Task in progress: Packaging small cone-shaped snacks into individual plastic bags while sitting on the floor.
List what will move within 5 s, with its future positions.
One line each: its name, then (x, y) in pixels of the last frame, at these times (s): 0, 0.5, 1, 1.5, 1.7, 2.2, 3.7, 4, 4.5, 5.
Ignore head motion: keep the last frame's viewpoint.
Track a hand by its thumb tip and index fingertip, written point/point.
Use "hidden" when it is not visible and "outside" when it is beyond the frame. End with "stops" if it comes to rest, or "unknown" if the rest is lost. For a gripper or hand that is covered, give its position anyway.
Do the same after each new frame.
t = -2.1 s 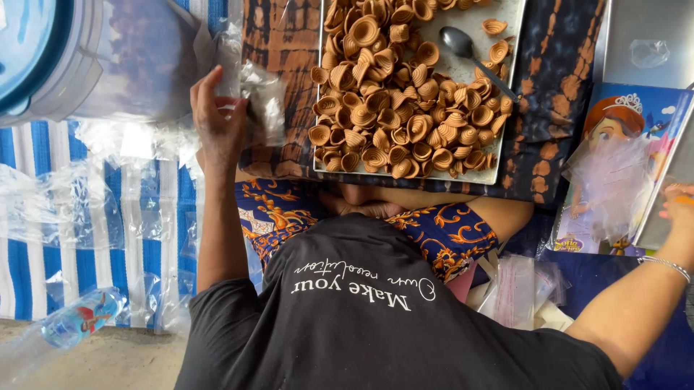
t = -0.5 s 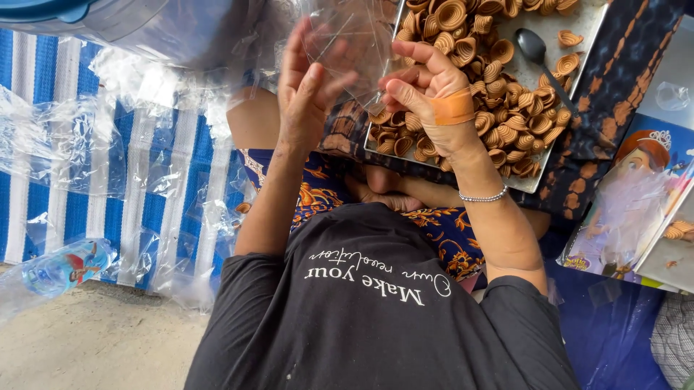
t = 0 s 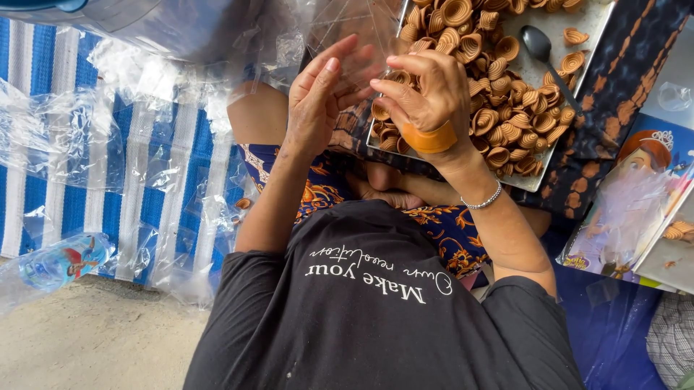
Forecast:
small clear plastic bag: (352, 43) (357, 40) (372, 40) (367, 41) (363, 42) (388, 42) (295, 46) (243, 60) (268, 50) (316, 123)
left hand: (335, 64)/(353, 39) (368, 93)/(360, 41) (371, 96)/(356, 40) (369, 97)/(353, 42) (365, 93)/(350, 40) (358, 88)/(354, 74) (252, 74)/(251, 72) (198, 80)/(195, 79) (240, 62)/(238, 65) (289, 74)/(292, 72)
right hand: (373, 89)/(376, 77) (377, 85)/(383, 85) (373, 86)/(379, 87) (371, 89)/(374, 90) (363, 89)/(370, 91) (364, 80)/(363, 81) outside outside (334, 88)/(338, 81) (347, 90)/(316, 78)

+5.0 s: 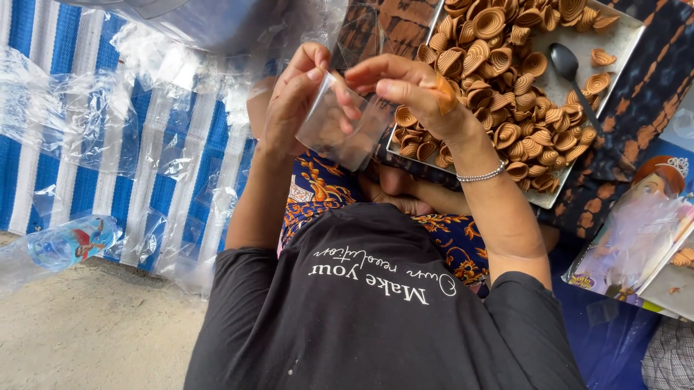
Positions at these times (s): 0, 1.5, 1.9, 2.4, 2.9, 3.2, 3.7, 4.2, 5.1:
small clear plastic bag: (343, 121) (355, 85) (433, 102) (474, 132) (491, 124) (480, 118) (473, 121) (467, 134) (445, 125)
left hand: (321, 71)/(323, 69) (323, 57)/(323, 57) (390, 100)/(394, 57) (451, 142)/(453, 89) (469, 144)/(457, 95) (467, 152)/(459, 98) (466, 150)/(460, 104) (465, 155)/(455, 105) (460, 150)/(472, 113)
right hand: (379, 90)/(348, 77) (393, 101)/(386, 75) (467, 103)/(468, 100) (502, 130)/(501, 126) (472, 157)/(485, 155) (469, 150)/(487, 144) (488, 141)/(486, 136) (495, 129)/(490, 125) (478, 162)/(466, 132)

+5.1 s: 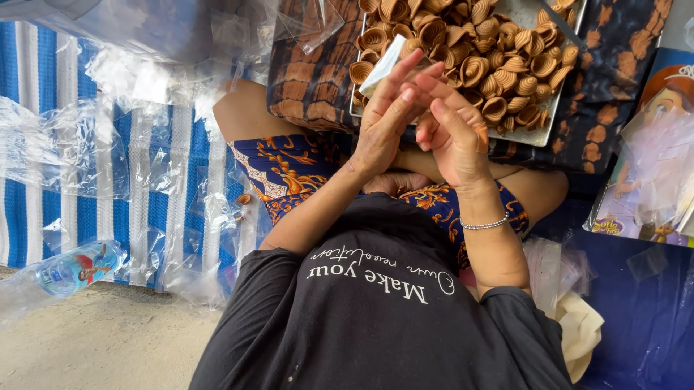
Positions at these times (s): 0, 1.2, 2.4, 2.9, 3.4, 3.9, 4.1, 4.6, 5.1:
black plastic spoon: (560, 22) (560, 22) outside outside outside outside outside outside (543, 0)
small clear plastic bag: (393, 71) (403, 71) (337, 33) (334, 25) (341, 23) (347, 27) (366, 29) (372, 25) (413, 1)
left hand: (411, 93)/(419, 54) (373, 47)/(407, 19) (295, 0)/outside outside outside outside outside outside outside
right hand: (435, 103)/(418, 76) (470, 113)/(407, 85) outside outside outside outside outside outside outside

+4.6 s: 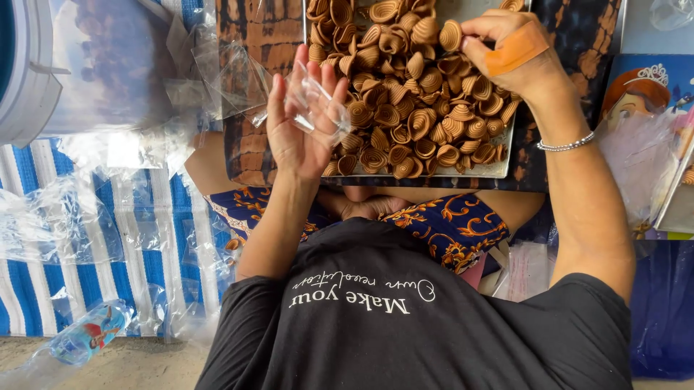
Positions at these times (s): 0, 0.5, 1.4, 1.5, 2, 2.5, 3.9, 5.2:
black plastic spoon: (473, 38) (470, 68) (505, 8) (508, 2) (444, 30) (451, 77) (472, 35) (416, 84)
small clear plastic bag: (311, 106) (347, 79) (330, 74) (330, 78) (332, 85) (351, 81) (389, 79) (381, 106)
scoop of brown cone snacks: (450, 36) (443, 57) (317, 80) (315, 83) (318, 90) (342, 88) (373, 86) hidden
scoop of brown cone snacks: hidden hidden hidden hidden (420, 28) (410, 77) (402, 76) hidden
left hand: (277, 76)/(304, 46) (300, 54)/(326, 21) (282, 58)/(303, 28) (282, 60)/(301, 28) (289, 67)/(306, 37) (314, 65)/(330, 35) (372, 96)/(357, 43) (391, 111)/(387, 50)
right hand: (468, 37)/(458, 37) (490, 59)/(480, 48) (520, 21)/(492, 10) (529, 10)/(518, 9) (450, 34)/(440, 21) (465, 82)/(448, 67) (490, 58)/(473, 32) (404, 88)/(399, 84)

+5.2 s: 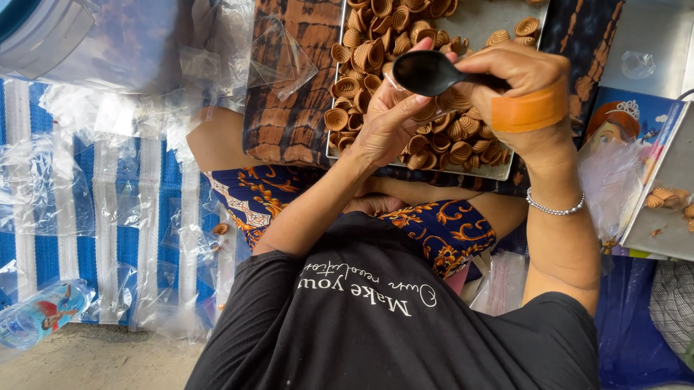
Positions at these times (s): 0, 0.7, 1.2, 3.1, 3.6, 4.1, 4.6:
black plastic spoon: (453, 76) (460, 63) stops
small clear plastic bag: (280, 60) (280, 60) (280, 60) (243, 42) (281, 85) (311, 70) (227, 90)
scoop of brown cone snacks: hidden (407, 90) (421, 103) hidden hidden hidden hidden
left hand: (430, 96)/(429, 41) (409, 85)/(406, 39) (424, 104)/(423, 50) (233, 45)/(229, 46) (265, 91)/(264, 82) (297, 111)/(291, 79) (208, 138)/(192, 84)
right hand: (451, 72)/(449, 66) (487, 61)/(481, 50) (453, 101)/(458, 89) (670, 129)/(666, 131) (328, 126)/(323, 109) (355, 98)/(353, 88) (399, 20)/(390, 8)

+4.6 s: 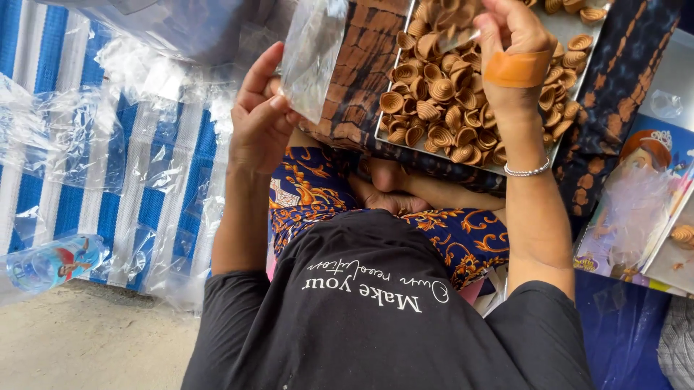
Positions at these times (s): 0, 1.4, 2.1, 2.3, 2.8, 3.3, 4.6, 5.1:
small clear plastic bag: (314, 56) (427, 148) (427, 152) (427, 156) (425, 154) (411, 150) (433, 127) (428, 108)
small clear plastic bag: (455, 24) (357, 58) stops
left hand: (287, 99)/(279, 48) (440, 129)/(437, 132) (441, 120)/(418, 114) (438, 124)/(426, 114) (431, 136)/(444, 99) (428, 121)/(454, 118) (428, 105)/(464, 105) (411, 130)/(437, 57)
right hand: (486, 14)/(480, 2) (451, 118)/(456, 116) (448, 121)/(453, 121) (443, 123)/(448, 123) (453, 123)/(454, 122) (423, 157)/(434, 133) (461, 124)/(442, 119) (484, 112)/(429, 96)

